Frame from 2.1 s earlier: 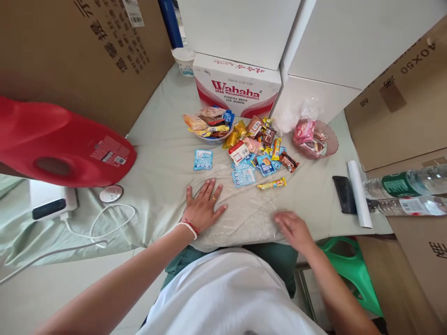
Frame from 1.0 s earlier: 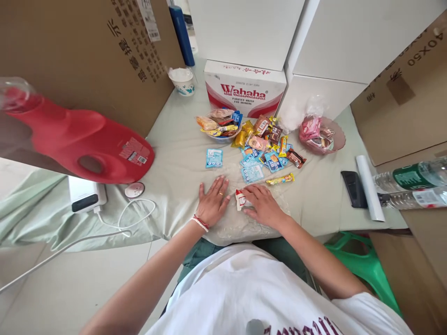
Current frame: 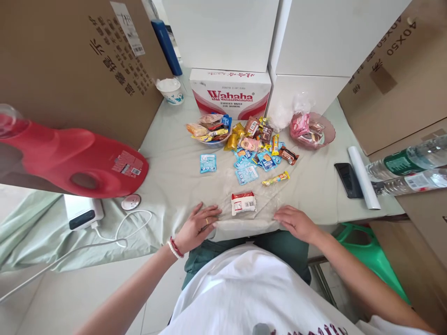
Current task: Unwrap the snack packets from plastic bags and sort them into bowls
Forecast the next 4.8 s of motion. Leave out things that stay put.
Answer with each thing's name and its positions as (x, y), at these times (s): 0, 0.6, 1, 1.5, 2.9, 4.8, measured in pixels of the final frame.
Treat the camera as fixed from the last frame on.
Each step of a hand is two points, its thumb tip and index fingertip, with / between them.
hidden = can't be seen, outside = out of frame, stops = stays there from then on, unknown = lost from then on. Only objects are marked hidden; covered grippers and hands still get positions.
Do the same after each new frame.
red and white snack packet: (243, 204) (243, 204) (243, 204) (243, 204) (250, 202) (318, 131)
clear plastic sheet: (244, 207) (248, 196) (244, 193) (241, 193) (248, 199) (319, 129)
left hand: (214, 223)/(220, 223) (221, 189)/(213, 178) (216, 186)/(218, 187) (223, 191)/(211, 175) (244, 199)/(250, 193) (195, 216)/(198, 208)
right hand: (279, 220)/(271, 220) (251, 178)/(247, 160) (246, 173)/(245, 172) (246, 173)/(244, 174) (249, 225)/(241, 214) (327, 121)/(327, 121)

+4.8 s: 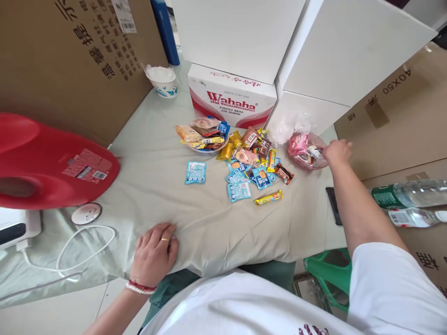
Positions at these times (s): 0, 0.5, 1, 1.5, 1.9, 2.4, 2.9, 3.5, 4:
clear plastic sheet: (303, 121) (300, 117) (266, 203) (250, 226) (242, 225) (248, 223) (246, 232) (235, 229) (233, 229)
left hand: (172, 237)/(178, 227) (171, 237)/(176, 231) (225, 217)/(234, 216) (230, 212)/(226, 218) (219, 213)/(222, 212) (216, 209)/(215, 211) (206, 220)/(210, 220) (201, 213)/(199, 194) (203, 207)/(198, 201)
right hand: (326, 145)/(326, 144) (307, 117)/(307, 117) (269, 200)/(271, 195) (274, 220)/(271, 217) (262, 216)/(263, 215) (282, 225)/(279, 224) (288, 211)/(285, 211) (262, 227)/(262, 213) (264, 218)/(263, 219)

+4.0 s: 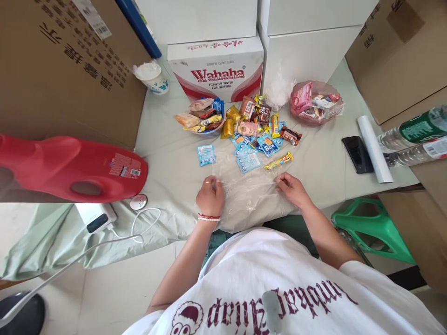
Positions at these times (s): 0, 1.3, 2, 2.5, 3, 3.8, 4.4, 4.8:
pink snack packet: (246, 128) (246, 128) (246, 128) (255, 134) (262, 147) (275, 129) (283, 117) (283, 117)
brown snack packet: (247, 109) (247, 109) (247, 109) (247, 109) (247, 109) (274, 120) (257, 187) (245, 193)
left hand: (219, 181)/(214, 177) (221, 186)/(224, 178) (233, 191)/(228, 174) (232, 191)/(228, 174) (232, 191)/(228, 174) (234, 191)/(229, 175) (234, 195)/(228, 179) (216, 205)/(224, 188)
right hand: (276, 180)/(276, 182) (234, 229)/(223, 223) (261, 124)/(258, 123) (254, 143)/(254, 137) (268, 151)/(266, 150) (272, 128)/(273, 123) (260, 193)/(251, 178) (256, 204)/(246, 191)

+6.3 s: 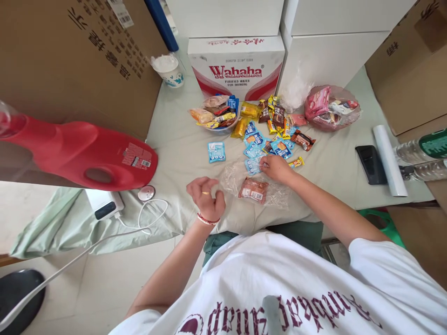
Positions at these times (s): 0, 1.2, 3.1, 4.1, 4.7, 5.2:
clear plastic sheet: (257, 189) (269, 192) (339, 108) hidden hidden hidden
clear plastic sheet: hidden hidden hidden (321, 70) (280, 191) (274, 197)
left hand: (220, 189)/(221, 181) (253, 191)/(260, 189) (223, 201)/(226, 196) (220, 205)/(223, 201) (271, 186)/(268, 185) (275, 186)/(268, 185)
right hand: (262, 168)/(260, 166) (259, 213)/(247, 203) (343, 69)/(344, 84) (326, 79)/(327, 75) (281, 194)/(282, 194) (280, 193)/(278, 194)

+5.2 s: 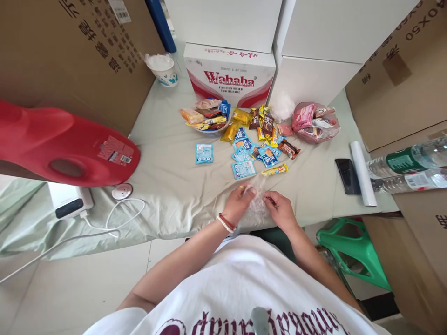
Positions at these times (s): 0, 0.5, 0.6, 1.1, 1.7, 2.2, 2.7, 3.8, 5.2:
yellow snack packet: (230, 132) (230, 132) (230, 132) (230, 132) (230, 132) (230, 132) (230, 132) (230, 132) (237, 194)
clear plastic sheet: (258, 202) (246, 201) (243, 200) (241, 202) (234, 195) (242, 204) (246, 199) (238, 202) (238, 202)
left hand: (259, 191)/(253, 190) (229, 175)/(231, 183) (229, 176)/(233, 182) (229, 192)/(223, 187) (207, 179)/(199, 172) (227, 199)/(223, 180) (222, 206)/(221, 188) (225, 193)/(226, 179) (228, 204)/(223, 180)
right hand: (264, 199)/(262, 200) (274, 184)/(269, 184) (262, 184)/(260, 182) (256, 190)/(258, 190) (253, 188)/(258, 189) (264, 182)/(267, 184) (285, 177)/(284, 175) (232, 217)/(223, 204) (247, 193)/(236, 191)

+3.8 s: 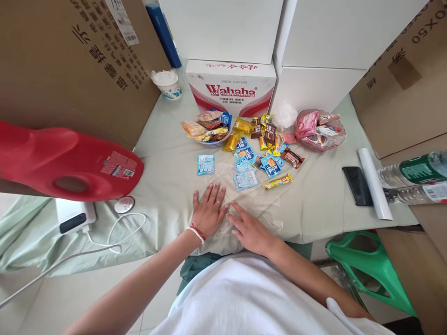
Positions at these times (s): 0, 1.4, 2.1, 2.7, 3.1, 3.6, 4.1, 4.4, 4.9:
yellow snack packet: (233, 141) (238, 207) (280, 200) (239, 207) (238, 206) (238, 206) (238, 206) (230, 204) (240, 202)
clear plastic sheet: (244, 212) (244, 212) (244, 212) (244, 212) (237, 212) (239, 203) (232, 208) (225, 205) (239, 205)
left hand: (227, 205)/(228, 190) (230, 216)/(224, 191) (229, 233)/(224, 205) (220, 249)/(221, 221) (212, 237)/(217, 239) (210, 198)/(209, 202) (211, 197)/(208, 197) (206, 197)/(206, 200) (236, 213)/(243, 205)
right hand: (234, 231)/(224, 217) (249, 205)/(238, 203) (286, 205)/(279, 192) (250, 217)/(240, 205) (269, 234)/(260, 233) (258, 183)/(256, 181) (234, 191)/(229, 192) (236, 220)/(223, 214) (250, 218)/(242, 213)

